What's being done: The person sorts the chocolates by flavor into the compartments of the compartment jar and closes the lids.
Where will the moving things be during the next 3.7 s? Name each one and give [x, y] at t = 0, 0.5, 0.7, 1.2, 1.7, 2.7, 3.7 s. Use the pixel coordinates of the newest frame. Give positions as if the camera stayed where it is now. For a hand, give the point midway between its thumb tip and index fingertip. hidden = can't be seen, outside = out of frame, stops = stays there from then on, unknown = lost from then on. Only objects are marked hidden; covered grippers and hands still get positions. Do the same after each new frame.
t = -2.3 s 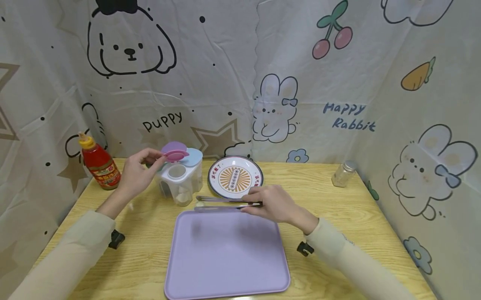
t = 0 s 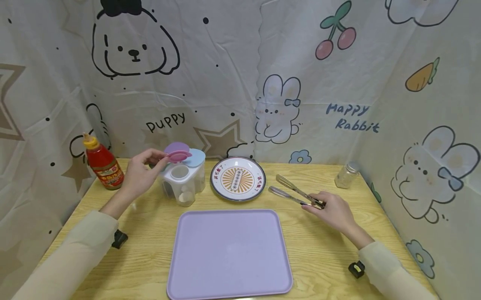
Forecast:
metal tongs with black grips: [302, 196] [308, 204] [308, 205] [308, 207] [311, 212] stops
pink compartment jar lid: [178, 156] [178, 156] [179, 156] [178, 156] [178, 156] [177, 161] [177, 169]
left hand: [171, 158] [171, 158] [171, 158] [171, 157] [171, 158] [171, 163] [173, 175]
right hand: [303, 201] [308, 206] [308, 207] [307, 210] [302, 196] [203, 164] [186, 174]

